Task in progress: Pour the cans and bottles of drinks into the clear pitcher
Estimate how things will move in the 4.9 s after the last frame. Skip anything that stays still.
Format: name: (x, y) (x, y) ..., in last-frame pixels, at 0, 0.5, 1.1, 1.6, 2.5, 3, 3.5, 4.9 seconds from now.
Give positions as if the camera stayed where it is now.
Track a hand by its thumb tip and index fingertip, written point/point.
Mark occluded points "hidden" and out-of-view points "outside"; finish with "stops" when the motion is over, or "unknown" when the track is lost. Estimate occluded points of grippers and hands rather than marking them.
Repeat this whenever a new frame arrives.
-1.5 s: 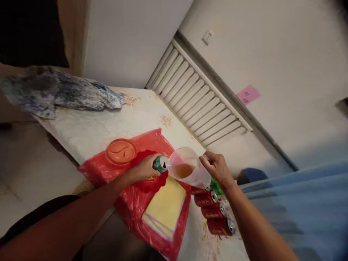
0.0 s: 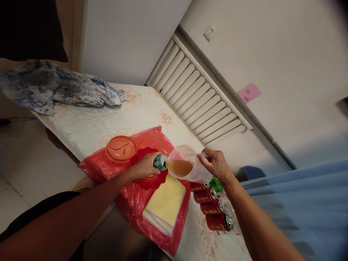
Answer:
clear plastic pitcher: (189, 165) (191, 164) (191, 164) (191, 164) (197, 179) (193, 170) (170, 163) (169, 165)
teal drink can: (160, 162) (160, 162) (159, 162) (159, 162) (158, 164) (156, 153) (175, 131) (182, 142)
left hand: (158, 172)/(165, 158) (158, 171)/(165, 159) (158, 171)/(164, 159) (158, 171)/(164, 159) (159, 173)/(162, 157) (162, 164)/(160, 141) (178, 146)/(178, 122) (177, 142)/(187, 143)
right hand: (198, 155)/(206, 162) (201, 155)/(207, 162) (200, 155)/(207, 161) (200, 155)/(206, 162) (220, 172)/(221, 184) (221, 176)/(215, 186) (190, 168)/(184, 176) (187, 167)/(181, 175)

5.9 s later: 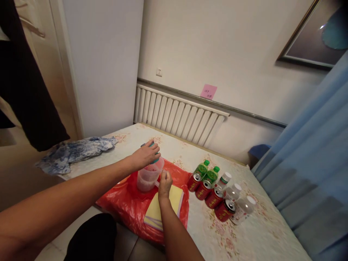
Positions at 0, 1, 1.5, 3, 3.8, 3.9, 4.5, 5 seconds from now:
clear plastic pitcher: (150, 175) (149, 174) (149, 174) hidden (158, 164) stops
teal drink can: (152, 152) (149, 157) (141, 155) (143, 169) stops
left hand: (156, 156)/(157, 157) (147, 157)/(155, 155) (139, 163)/(144, 148) (144, 175)/(145, 164) (143, 176)/(146, 164) stops

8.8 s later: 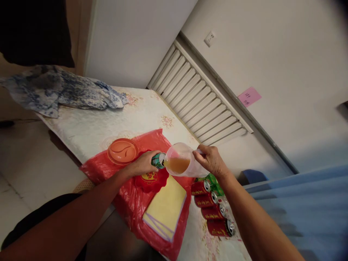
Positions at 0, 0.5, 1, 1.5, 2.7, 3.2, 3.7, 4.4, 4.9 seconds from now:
clear plastic pitcher: (185, 160) (185, 163) (190, 161) (170, 158) (172, 160) stops
teal drink can: (158, 160) (158, 160) (156, 158) (145, 160) (200, 241) (237, 260) (235, 253) (232, 245) (232, 245)
left hand: (156, 169)/(164, 155) (157, 169)/(164, 155) (155, 166)/(158, 151) (147, 169)/(147, 150) (191, 248)/(192, 212) (174, 207)/(171, 198) (162, 203)/(162, 196) (161, 202)/(160, 193) (162, 203)/(163, 197)
right hand: (194, 152)/(201, 159) (199, 154)/(205, 161) (215, 155)/(216, 166) (193, 162)/(190, 171) (193, 249)/(199, 224) (232, 255)/(235, 247) unknown

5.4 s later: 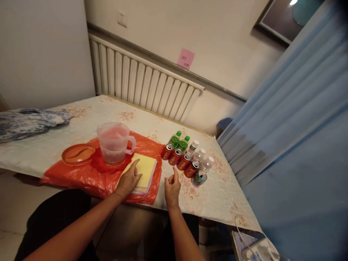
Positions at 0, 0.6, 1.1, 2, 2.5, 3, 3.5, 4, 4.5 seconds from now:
teal drink can: (199, 178) (199, 178) (199, 178) (199, 178) (199, 178) (200, 178) (181, 171) (138, 129) (123, 124)
left hand: (139, 173)/(138, 160) (135, 176)/(135, 159) (134, 176)/(135, 160) (136, 175)/(138, 164) (139, 174)/(139, 174) (140, 174)/(139, 174) (141, 172)/(142, 173) stops
right hand: (168, 179)/(172, 168) (156, 177)/(162, 164) (156, 178)/(164, 164) (161, 180)/(165, 168) (199, 182)/(208, 177) (196, 180)/(202, 176) (176, 174)/(184, 166) (141, 136)/(140, 124) (133, 128)/(124, 118)

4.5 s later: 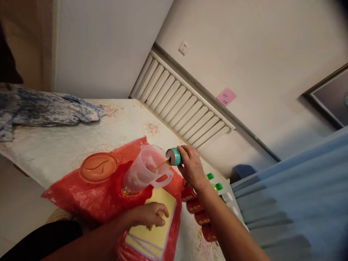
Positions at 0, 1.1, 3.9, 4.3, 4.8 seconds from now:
teal drink can: (176, 156) (174, 151) (139, 152) stops
red drink can with black rim: (217, 229) (217, 229) (218, 230) (216, 231) (201, 195)
right hand: (180, 160)/(176, 147) (177, 152)/(166, 146) (214, 231)/(222, 228) (211, 232)/(217, 231) (196, 200)/(206, 190)

